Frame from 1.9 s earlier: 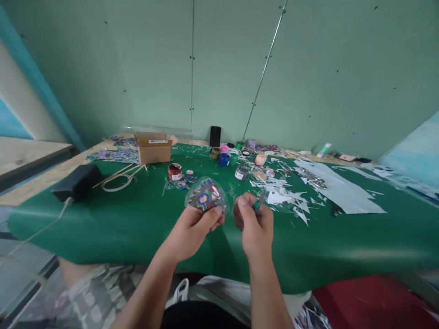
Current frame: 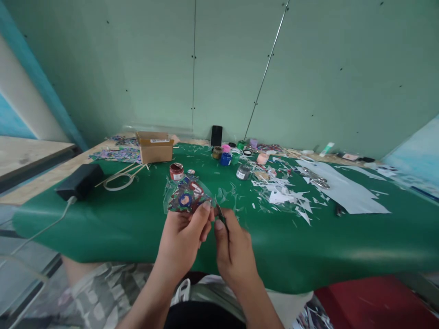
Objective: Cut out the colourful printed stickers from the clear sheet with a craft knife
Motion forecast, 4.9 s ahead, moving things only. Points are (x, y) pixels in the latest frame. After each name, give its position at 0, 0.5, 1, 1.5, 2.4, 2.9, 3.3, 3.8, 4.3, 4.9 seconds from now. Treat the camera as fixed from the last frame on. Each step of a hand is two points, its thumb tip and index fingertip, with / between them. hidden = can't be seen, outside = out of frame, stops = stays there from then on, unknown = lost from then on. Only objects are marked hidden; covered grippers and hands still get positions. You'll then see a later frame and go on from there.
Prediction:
colourful sticker on clear film: (188, 196) (190, 196) (188, 195) (195, 200) (199, 207) (202, 209) (202, 211) (200, 213) (197, 206) (213, 226)
green-handled craft knife: (221, 215) (222, 214) (222, 215) (223, 217) (226, 224) (227, 226) (226, 227) (226, 229) (221, 221) (240, 217)
left hand: (208, 202)/(210, 223) (212, 202)/(211, 222) (208, 200)/(210, 223) (213, 209)/(212, 231) (219, 218)/(209, 244) (221, 222)/(210, 248) (222, 222)/(214, 249) (209, 216)/(198, 244) (204, 206)/(198, 229) (220, 220)/(213, 236)
right hand: (218, 221)/(206, 217) (217, 220)/(207, 218) (216, 221)/(206, 217) (218, 222)/(211, 227) (222, 225)/(213, 231) (223, 227)/(212, 227) (221, 227)/(211, 224) (219, 231)/(209, 229) (215, 224)/(208, 231) (230, 220)/(232, 232)

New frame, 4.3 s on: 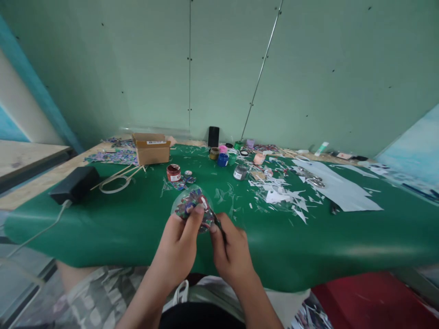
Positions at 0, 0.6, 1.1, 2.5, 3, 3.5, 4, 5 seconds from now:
colourful sticker on clear film: (193, 207) (210, 227) (207, 218) (211, 228) (213, 235) (213, 234) (213, 243) (211, 257)
green-handled craft knife: (217, 222) (236, 217) (233, 218) (224, 223) (225, 225) (224, 224) (222, 231) (223, 242)
left hand: (201, 207)/(194, 230) (216, 221)/(209, 237) (210, 207)/(205, 228) (219, 222)/(212, 246) (220, 222)/(211, 252) (221, 226)/(211, 254) (228, 241)/(212, 260) (226, 253)/(208, 276)
right hand: (212, 225)/(205, 232) (226, 221)/(228, 232) (222, 219)/(219, 229) (216, 237)/(202, 230) (220, 242)/(204, 234) (219, 239)/(205, 238) (222, 249)/(205, 235) (212, 245)/(209, 266)

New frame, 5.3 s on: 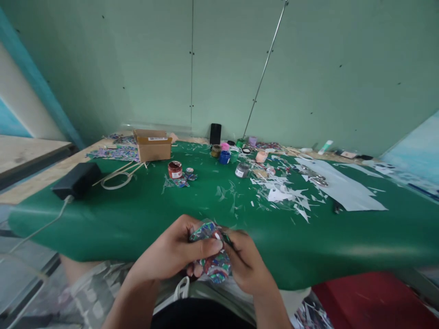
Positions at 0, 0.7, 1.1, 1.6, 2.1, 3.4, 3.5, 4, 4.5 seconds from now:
colourful sticker on clear film: (213, 251) (215, 244) (217, 248) (215, 247) (220, 253) (205, 214) (200, 212) (193, 209) (196, 210)
green-handled craft knife: (226, 239) (222, 228) (220, 228) hidden hidden (239, 214) (240, 216) (222, 222) (223, 223)
left hand: (226, 243)/(208, 266) (222, 231)/(208, 255) (218, 229)/(203, 258) (213, 226)/(198, 256) (224, 237)/(197, 268) (223, 218)/(211, 241) (221, 213)/(212, 238) (213, 207)/(209, 229) (214, 209)/(209, 227)
right hand: (214, 239)/(214, 261) (218, 252)/(205, 238) (214, 252)/(206, 250) (209, 249)/(203, 246) (204, 245)/(206, 243) (224, 215)/(227, 234) (227, 215)/(225, 235) (218, 224)/(213, 233) (217, 221)/(211, 231)

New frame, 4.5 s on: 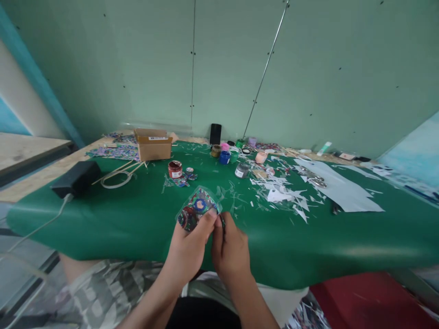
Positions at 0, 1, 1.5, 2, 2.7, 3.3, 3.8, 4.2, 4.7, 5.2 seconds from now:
colourful sticker on clear film: (197, 209) (201, 216) (198, 215) (199, 218) (200, 221) (200, 223) (202, 221) (204, 225) (206, 225) (203, 212)
green-handled craft knife: (223, 223) (225, 225) (222, 223) (223, 225) (222, 226) (223, 225) (226, 223) (228, 222) (243, 199) (237, 216)
left hand: (215, 209)/(209, 227) (217, 216)/(209, 234) (213, 211)/(210, 235) (214, 213)/(208, 234) (215, 219)/(208, 242) (215, 217)/(207, 241) (217, 221)/(204, 242) (219, 225)/(206, 246) (219, 234)/(206, 249) (198, 210)/(196, 213)
right hand: (217, 221)/(211, 231) (220, 223)/(210, 231) (216, 224)/(210, 234) (217, 226)/(210, 235) (220, 229)/(211, 233) (221, 228)/(213, 232) (221, 226)/(214, 226) (219, 227)/(215, 223) (233, 197)/(225, 207) (219, 214)/(224, 231)

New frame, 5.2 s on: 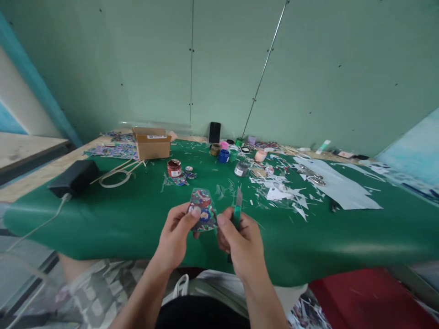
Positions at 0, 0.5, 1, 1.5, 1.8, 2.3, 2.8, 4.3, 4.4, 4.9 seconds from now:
colourful sticker on clear film: (202, 211) (214, 212) (195, 209) (193, 208) (193, 209) (199, 214) (197, 212) (206, 213) stops
green-handled craft knife: (237, 215) (250, 215) (233, 222) (221, 225) (220, 225) (222, 227) (221, 227) (224, 225) (223, 224) (220, 223)
left hand: (198, 209)/(195, 212) (220, 237)/(215, 229) (215, 211)/(207, 237) (212, 213)/(206, 236) (211, 216)/(204, 240) (215, 222)/(209, 248) (211, 216)/(210, 240) (214, 219)/(209, 250) (213, 215)/(207, 248) (215, 219)/(208, 252)
right hand: (219, 213)/(223, 229) (230, 210)/(231, 227) (226, 217)/(217, 223) (218, 225)/(207, 221) (218, 225)/(207, 223) (220, 225)/(208, 222) (217, 227)/(206, 231) (216, 224)/(208, 226) stops

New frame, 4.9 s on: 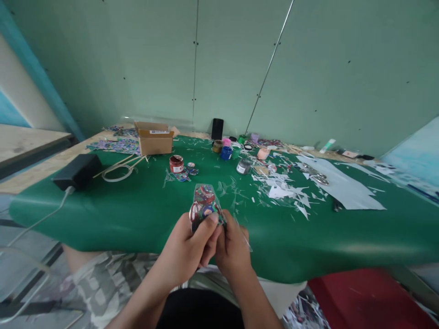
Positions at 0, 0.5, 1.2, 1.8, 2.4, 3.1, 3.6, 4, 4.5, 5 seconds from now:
colourful sticker on clear film: (206, 207) (204, 207) (208, 209) (214, 209) (204, 206) (200, 213) (197, 210) (199, 211) (209, 216) (188, 190)
green-handled craft knife: (222, 218) (223, 221) (225, 219) (246, 211) (229, 226) (225, 228) (226, 229) (242, 217) (242, 210) (227, 185)
left hand: (217, 214)/(210, 246) (215, 213)/(206, 251) (218, 216)/(211, 253) (224, 222)/(215, 243) (214, 204)/(206, 224) (213, 211)/(199, 237) (219, 219)/(200, 241) (216, 213)/(201, 246) (223, 226)/(204, 237) (201, 195)/(198, 209)
right hand: (218, 220)/(208, 221) (217, 224)/(206, 227) (214, 224)/(207, 219) (227, 208)/(227, 220) (220, 221)/(214, 232) (216, 223)/(208, 226) (217, 223)/(208, 225) (227, 214)/(217, 223) (218, 212)/(220, 216) (232, 176)/(224, 193)

